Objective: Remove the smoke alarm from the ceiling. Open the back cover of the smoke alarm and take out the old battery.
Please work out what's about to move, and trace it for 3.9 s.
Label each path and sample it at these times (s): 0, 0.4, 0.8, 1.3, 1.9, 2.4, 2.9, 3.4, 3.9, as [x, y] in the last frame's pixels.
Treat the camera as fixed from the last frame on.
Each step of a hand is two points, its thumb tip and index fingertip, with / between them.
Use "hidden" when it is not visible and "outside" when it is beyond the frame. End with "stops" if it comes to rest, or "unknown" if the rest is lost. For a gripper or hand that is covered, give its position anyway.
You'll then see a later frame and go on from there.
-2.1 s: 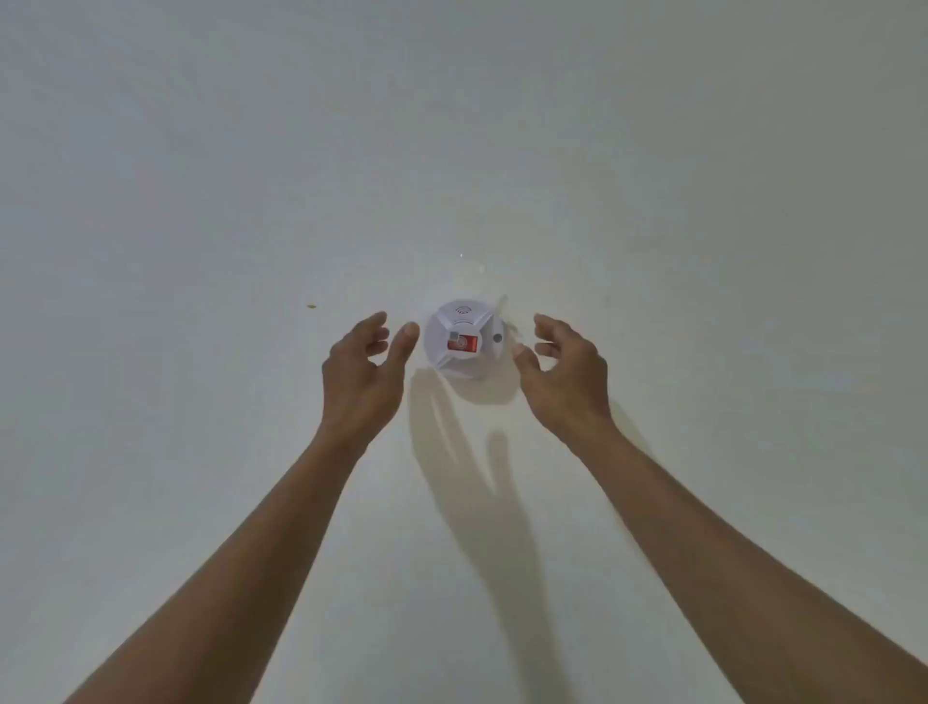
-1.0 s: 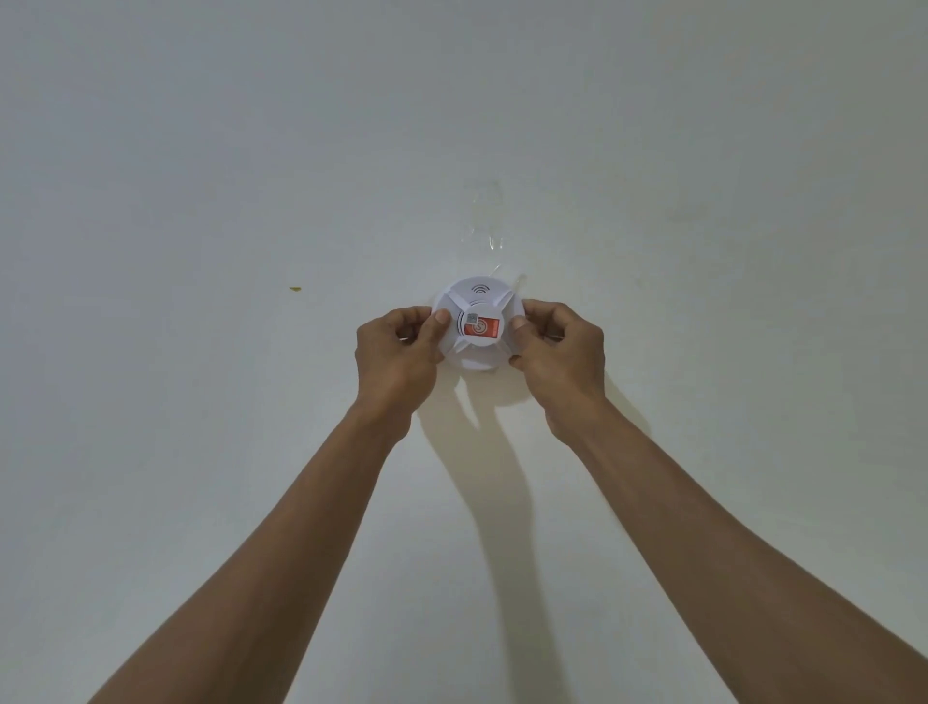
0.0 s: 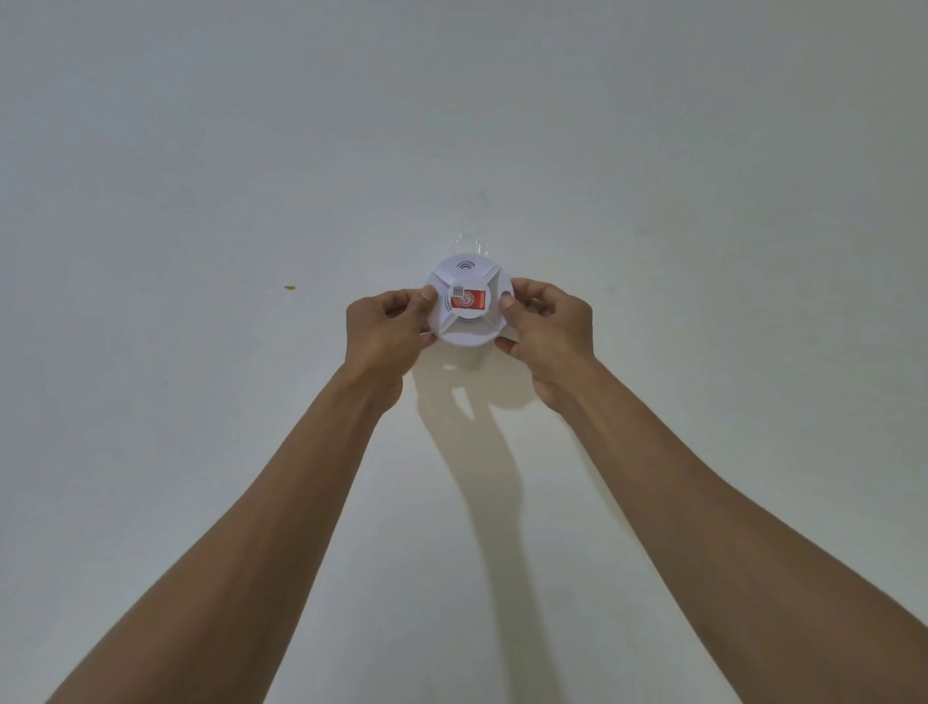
round white smoke alarm: [468, 299] [480, 371] [484, 641] outside outside outside outside outside outside
left hand: [427, 290]/[434, 304] [445, 372]/[442, 365] [452, 652]/[449, 630] outside outside outside outside outside outside
right hand: [504, 297]/[505, 286] [523, 372]/[522, 361] [526, 652]/[515, 635] outside outside outside outside outside outside

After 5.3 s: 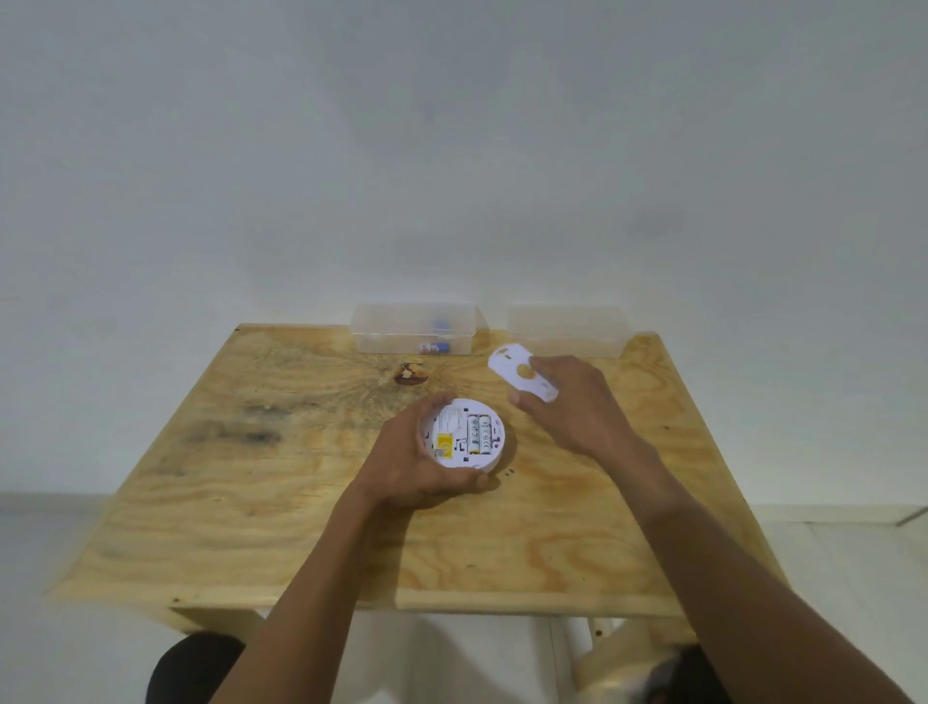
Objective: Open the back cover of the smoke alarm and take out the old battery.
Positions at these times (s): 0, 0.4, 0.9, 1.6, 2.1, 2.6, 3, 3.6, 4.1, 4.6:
white back cover plate: [523, 372] [535, 411] stops
white AA battery: [484, 434] [486, 433] [486, 430] hidden hidden hidden [484, 431] [485, 433] [508, 414] hidden
right hand: [512, 393]/[531, 355] [525, 425]/[536, 406] [485, 426]/[485, 401] [514, 455]/[488, 435] [505, 456]/[481, 433] [479, 420]/[462, 398] [493, 401]/[487, 409] [479, 402]/[488, 413] [488, 401]/[484, 388] [548, 352]/[552, 387]

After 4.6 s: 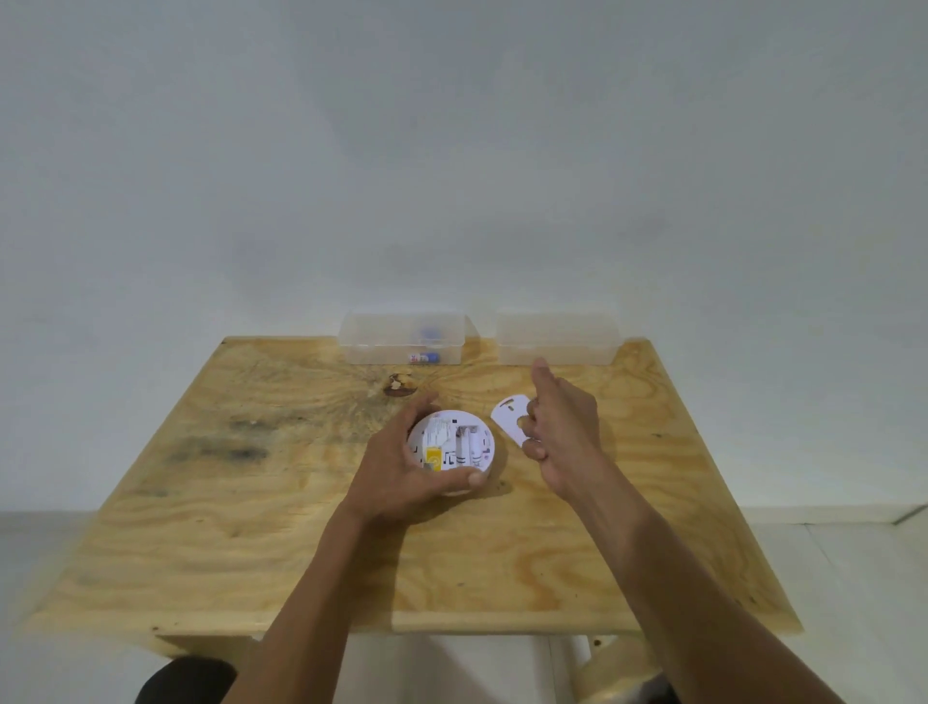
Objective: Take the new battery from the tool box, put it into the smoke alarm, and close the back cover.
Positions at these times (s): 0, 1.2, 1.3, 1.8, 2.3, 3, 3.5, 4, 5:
clear plastic lidded box: [557, 337] [562, 331] [562, 330] [562, 328] [567, 321] [571, 327] [572, 322] [566, 332] [561, 334]
left hand: [484, 478]/[439, 396] [529, 349]/[522, 316] [530, 350]/[521, 315] [531, 352]/[522, 315] [529, 361]/[529, 297] [523, 362]/[521, 279] [524, 362]/[522, 283] [522, 371]/[528, 345] [418, 350]/[418, 316]
right hand: [536, 361]/[541, 397] [608, 333]/[590, 349] [608, 326]/[591, 345] [555, 330]/[544, 351] [544, 302]/[546, 315] [571, 337]/[553, 332] [601, 293]/[597, 262] [604, 338]/[601, 329] [476, 345]/[478, 346]

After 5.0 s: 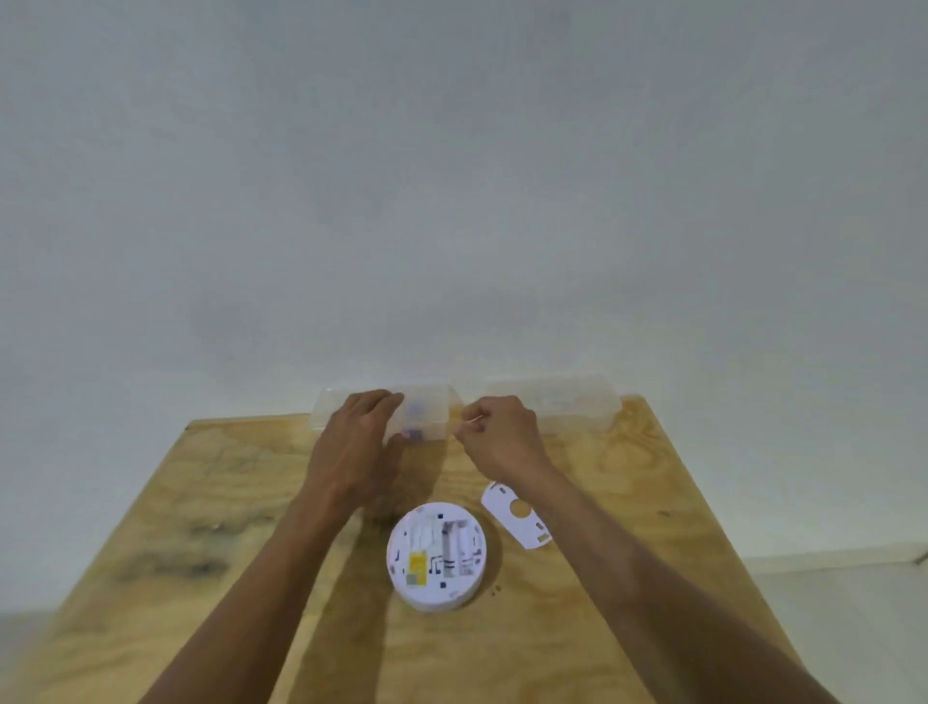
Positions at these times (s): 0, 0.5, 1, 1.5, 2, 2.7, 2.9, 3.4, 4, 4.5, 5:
blue AA battery: [410, 434] [410, 434] [410, 434] [410, 434] [410, 434] hidden hidden hidden hidden hidden [554, 495]
blue AA battery: [413, 408] [413, 408] [413, 408] [413, 408] [413, 408] hidden hidden hidden hidden hidden [559, 502]
left hand: [397, 434]/[395, 394] [329, 439]/[329, 400] [330, 444]/[327, 407] [329, 431]/[328, 396] [332, 440]/[315, 369] [331, 438]/[309, 363] [329, 436]/[308, 363] [337, 439]/[314, 382] [335, 434]/[332, 421] [334, 440]/[332, 430] [360, 442]/[341, 417]
right hand: [458, 425]/[462, 424] [422, 424]/[418, 435] [426, 431]/[413, 426] [346, 424]/[335, 439] [380, 394]/[367, 390] [352, 403]/[393, 442] [354, 397]/[387, 421] [403, 400]/[419, 376] [407, 422]/[422, 408] [408, 414]/[427, 405] [540, 470]/[531, 478]

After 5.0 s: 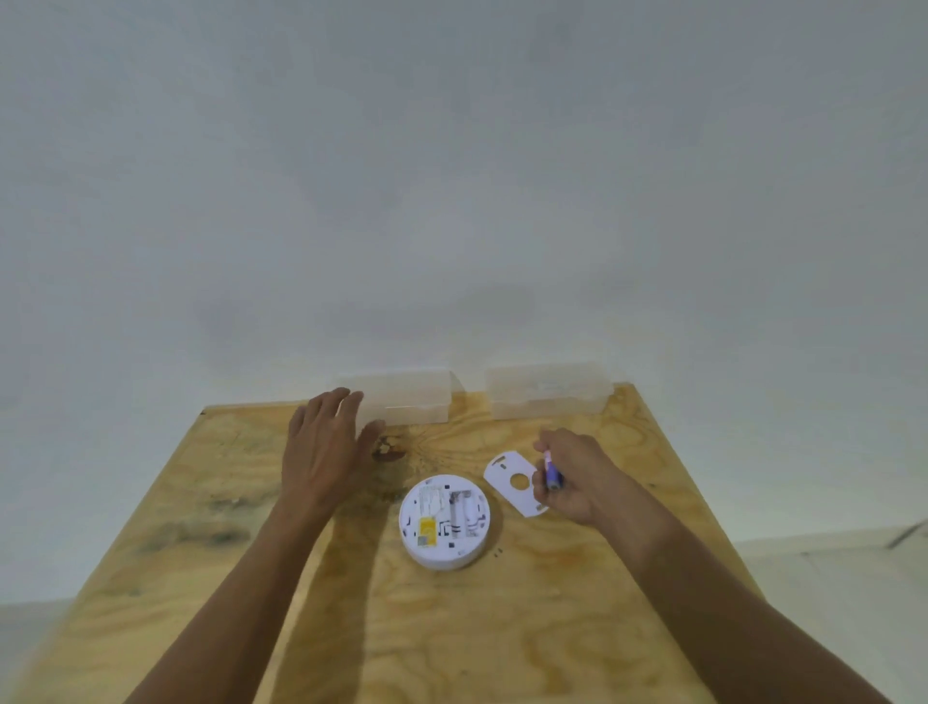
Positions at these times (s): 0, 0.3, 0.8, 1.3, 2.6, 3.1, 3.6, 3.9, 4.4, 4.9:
blue AA battery: [551, 470] [537, 487] [525, 487] [465, 505] [453, 509] [456, 520] stops
blue AA battery: [555, 478] [549, 490] [542, 504] hidden hidden [536, 516] [467, 509] stops
left hand: [371, 421]/[353, 399] [420, 474]/[402, 455] [482, 566]/[428, 478] [472, 570]/[461, 493] [473, 565]/[440, 487] [470, 571]/[437, 483] [469, 569]/[445, 497] [470, 565]/[442, 487] [474, 567]/[436, 486] [471, 563]/[459, 499]
right hand: [539, 445]/[531, 453] [534, 484]/[531, 472] [520, 466]/[519, 480] [457, 517]/[458, 501] [448, 523]/[455, 529] [524, 506]/[509, 492] [451, 476]/[466, 473] [449, 480]/[461, 494] [461, 504]/[467, 508] [467, 504]/[465, 508]

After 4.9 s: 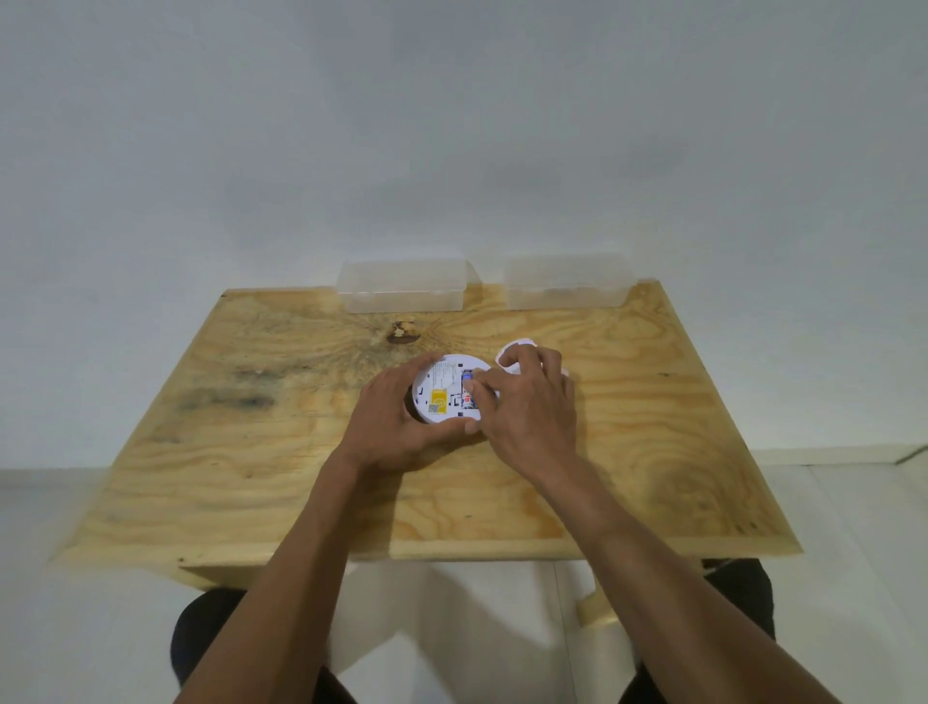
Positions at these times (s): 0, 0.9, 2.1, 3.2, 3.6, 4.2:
white back cover plate: [521, 361] [523, 357] [457, 377] [455, 386] stops
left hand: [479, 424]/[470, 367] [472, 420]/[445, 354] [472, 423]/[457, 363] [473, 426]/[447, 355] stops
right hand: [478, 378]/[476, 384] [507, 373]/[539, 341] [458, 400]/[454, 355] [464, 401]/[454, 358] [463, 402]/[457, 358] [461, 399]/[443, 377]

